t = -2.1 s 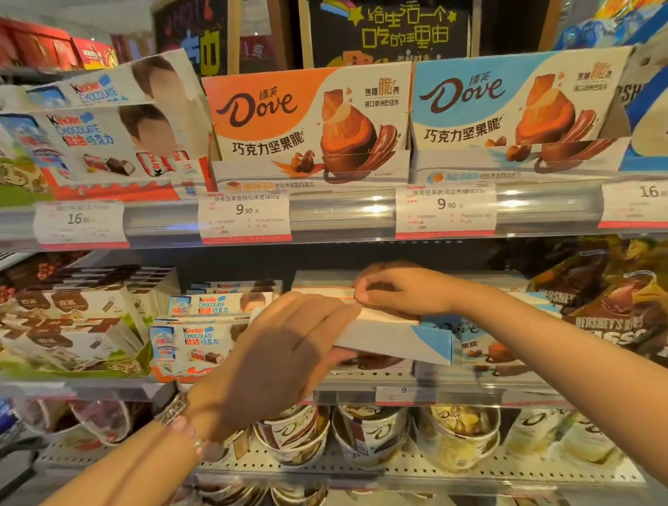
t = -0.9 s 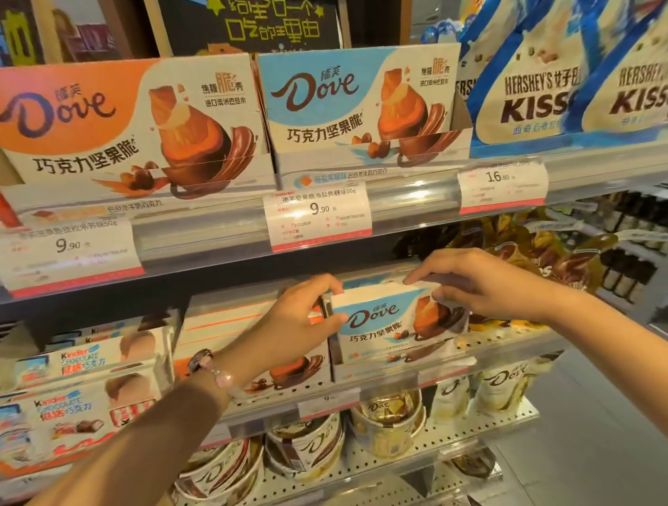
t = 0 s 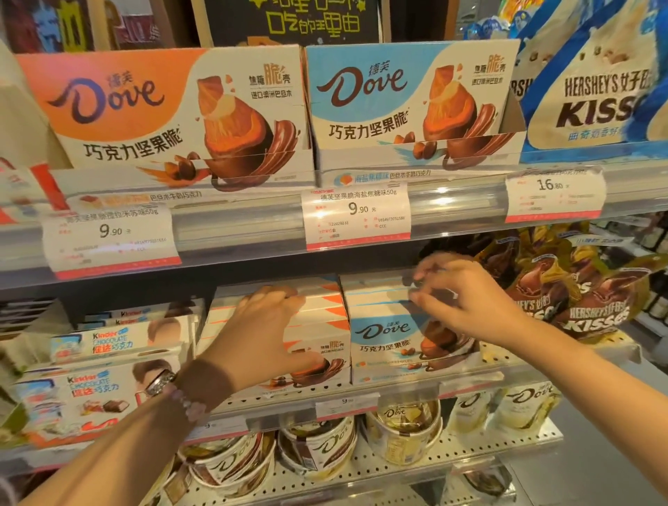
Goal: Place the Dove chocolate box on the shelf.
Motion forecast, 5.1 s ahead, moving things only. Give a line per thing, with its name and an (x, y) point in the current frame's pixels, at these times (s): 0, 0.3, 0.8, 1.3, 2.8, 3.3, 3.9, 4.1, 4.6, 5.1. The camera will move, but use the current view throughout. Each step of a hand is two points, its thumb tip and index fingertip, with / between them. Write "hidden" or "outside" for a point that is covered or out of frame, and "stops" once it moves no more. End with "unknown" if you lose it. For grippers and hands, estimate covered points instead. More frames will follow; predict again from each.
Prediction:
blue Dove chocolate box: (277, 285) (277, 285) (271, 290) (286, 271) (417, 288) (397, 298) (386, 289) hidden hidden hidden
left hand: (327, 352)/(312, 290) (327, 354)/(313, 297) (326, 355)/(313, 293) (327, 354)/(312, 292) (362, 343)/(368, 300) (369, 348)/(366, 279) (362, 348)/(357, 280) (326, 355)/(323, 283) (309, 349)/(312, 293) (305, 345)/(309, 294)
right hand: (410, 295)/(415, 304) (329, 273)/(318, 267) (303, 286)/(300, 281) (340, 266)/(330, 244) (464, 282)/(448, 258) (441, 291)/(424, 275) (411, 320)/(401, 275) (385, 342)/(367, 268) (369, 341)/(350, 283) (368, 341)/(350, 287)

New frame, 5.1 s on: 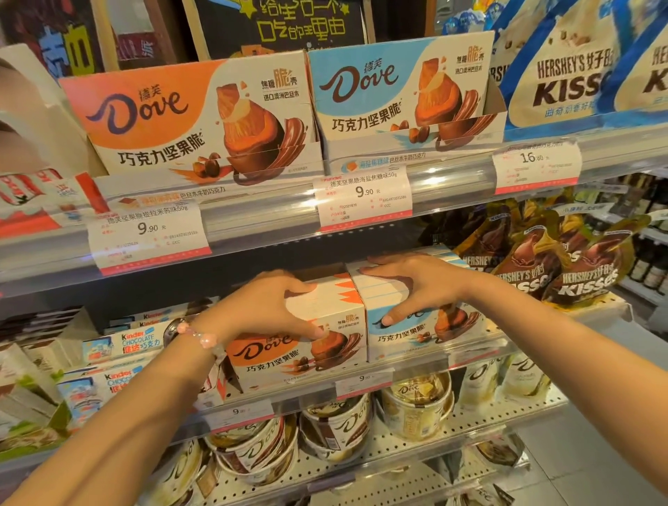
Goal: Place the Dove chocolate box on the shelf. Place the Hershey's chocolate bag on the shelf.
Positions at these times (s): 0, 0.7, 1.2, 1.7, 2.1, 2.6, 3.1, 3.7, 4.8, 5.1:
brown Hershey's Kisses bag: (527, 267) (527, 267) (527, 267) (527, 267) (532, 274) (517, 276) (532, 276) (516, 280) (517, 276) (540, 275)
brown Hershey's Kisses bag: (593, 271) (593, 271) (593, 271) (593, 271) (614, 270) (590, 271) (611, 269) (588, 270) (618, 268) (625, 267)
left hand: (322, 327)/(320, 282) (327, 323)/(320, 278) (331, 321)/(327, 284) (484, 273)/(495, 256) (543, 259)/(519, 230) (527, 265)/(520, 247) (541, 254)/(536, 238) (530, 271)/(523, 255) (529, 266)/(510, 244) (582, 252)/(555, 231)
right hand: (380, 319)/(358, 272) (378, 317)/(361, 269) (380, 324)/(362, 269) (543, 260)/(529, 253) (634, 251)/(638, 197) (601, 246)/(590, 212) (626, 234)/(625, 192) (597, 270)/(581, 255) (618, 254)/(610, 233) outside

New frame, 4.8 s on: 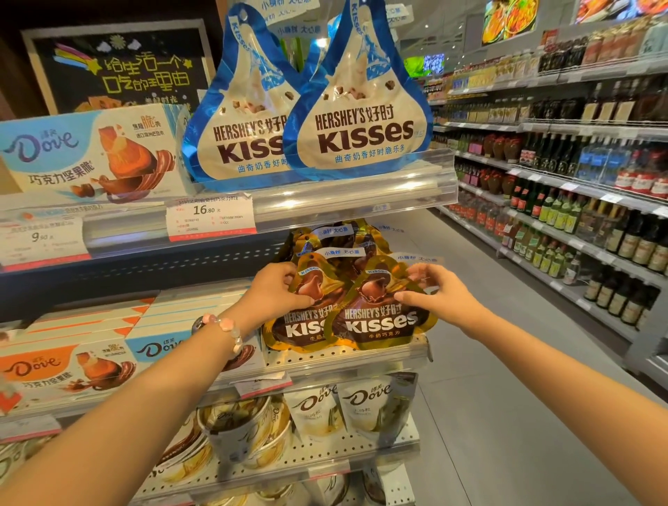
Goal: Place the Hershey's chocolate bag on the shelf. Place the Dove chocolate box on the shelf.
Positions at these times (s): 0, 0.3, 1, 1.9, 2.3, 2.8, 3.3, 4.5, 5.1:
blue Hershey's Kisses bag: (243, 117) (243, 117) (258, 112) (247, 122) (245, 123) (247, 122) (221, 72) stops
blue Hershey's Kisses bag: (359, 110) (359, 110) (356, 113) (348, 116) (349, 117) (349, 117) (369, 125) stops
left hand: (315, 302)/(309, 279) (308, 293)/(294, 271) (267, 121)/(245, 60) (251, 148)/(260, 102) (257, 100)/(257, 80) (251, 83)/(238, 67) (118, 76)/(110, 69) (26, 142)/(53, 146) (12, 160)/(62, 146)
right hand: (394, 294)/(404, 273) (431, 259)/(439, 237) (349, 125)/(359, 49) (330, 136)/(347, 14) (349, 115)/(398, 7) (347, 120)/(381, 40) (244, 111)/(229, 78) (91, 136)/(120, 137) (97, 147)/(123, 138)

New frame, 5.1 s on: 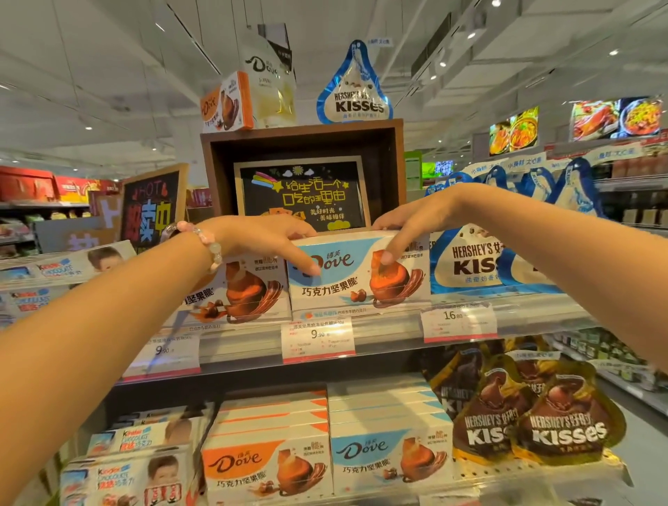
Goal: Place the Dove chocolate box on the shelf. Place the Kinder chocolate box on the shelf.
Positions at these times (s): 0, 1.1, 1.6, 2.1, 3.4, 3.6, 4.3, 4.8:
white Kinder chocolate box: (68, 267) (68, 267) (68, 267) (68, 267) (68, 267) (68, 267) (48, 269) (56, 265)
white Kinder chocolate box: (42, 303) (42, 303) (42, 303) (42, 303) (42, 303) (42, 303) (42, 303) (63, 305)
left hand: (326, 272)/(326, 256) (228, 262)/(231, 241) (175, 274)/(197, 265) (173, 276)/(200, 263) (168, 272)/(193, 255) (166, 264)/(185, 232) (5, 298)/(27, 272) (25, 304)/(38, 284)
right hand: (380, 262)/(366, 251) (275, 244)/(282, 229) (252, 266)/(262, 249) (256, 274)/(259, 255) (248, 261)/(262, 264) (246, 270)/(268, 260) (95, 251)/(96, 249) (102, 248)/(96, 247)

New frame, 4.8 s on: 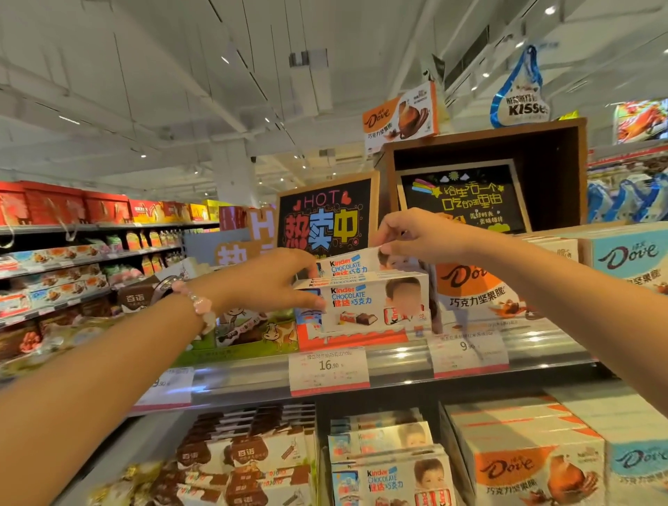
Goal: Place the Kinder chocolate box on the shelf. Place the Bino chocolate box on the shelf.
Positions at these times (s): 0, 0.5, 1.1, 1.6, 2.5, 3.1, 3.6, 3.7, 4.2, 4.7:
left hand: (328, 301)/(320, 284) (327, 298)/(318, 277) (329, 294)/(314, 281) (317, 266)/(323, 263) (328, 272)/(322, 285) (335, 302)/(339, 275) (361, 289)/(348, 285) (362, 291)/(348, 287) (264, 258)/(251, 267) (225, 297)/(244, 282)
right hand: (379, 248)/(374, 247) (381, 247)/(374, 246) (380, 249)/(377, 249) (394, 255)/(381, 256) (399, 262)/(394, 272) (391, 294)/(377, 285) (381, 301)/(365, 277) (382, 302)/(366, 280) (315, 259)/(306, 251) (254, 299)/(251, 264)

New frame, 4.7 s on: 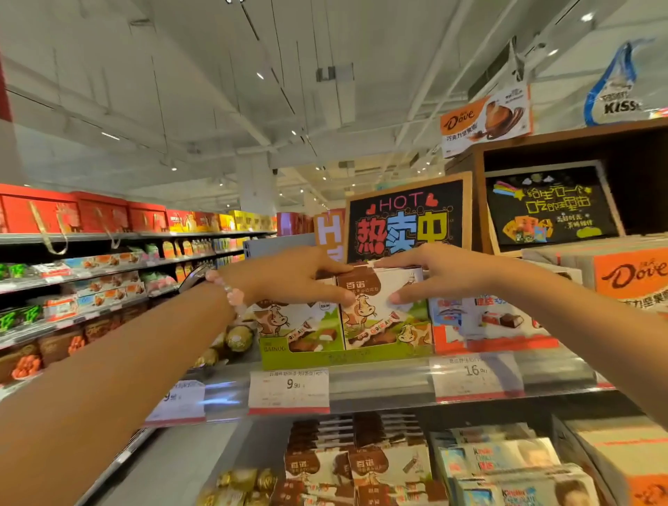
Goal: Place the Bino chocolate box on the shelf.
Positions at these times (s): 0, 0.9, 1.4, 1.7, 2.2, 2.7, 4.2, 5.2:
left hand: (356, 297)/(364, 282) (299, 275)/(323, 263) (302, 248)/(319, 241) (316, 266)/(333, 256) (320, 265)/(338, 255) (322, 270)/(337, 256) (321, 268)/(340, 255) (336, 261)/(339, 272)
right hand: (384, 299)/(367, 264) (387, 297)/(365, 268) (387, 298)/(366, 269) (388, 297)/(367, 266) (389, 297)/(366, 269) (389, 295)/(367, 267) (394, 288)/(370, 274) (393, 290)/(369, 274)

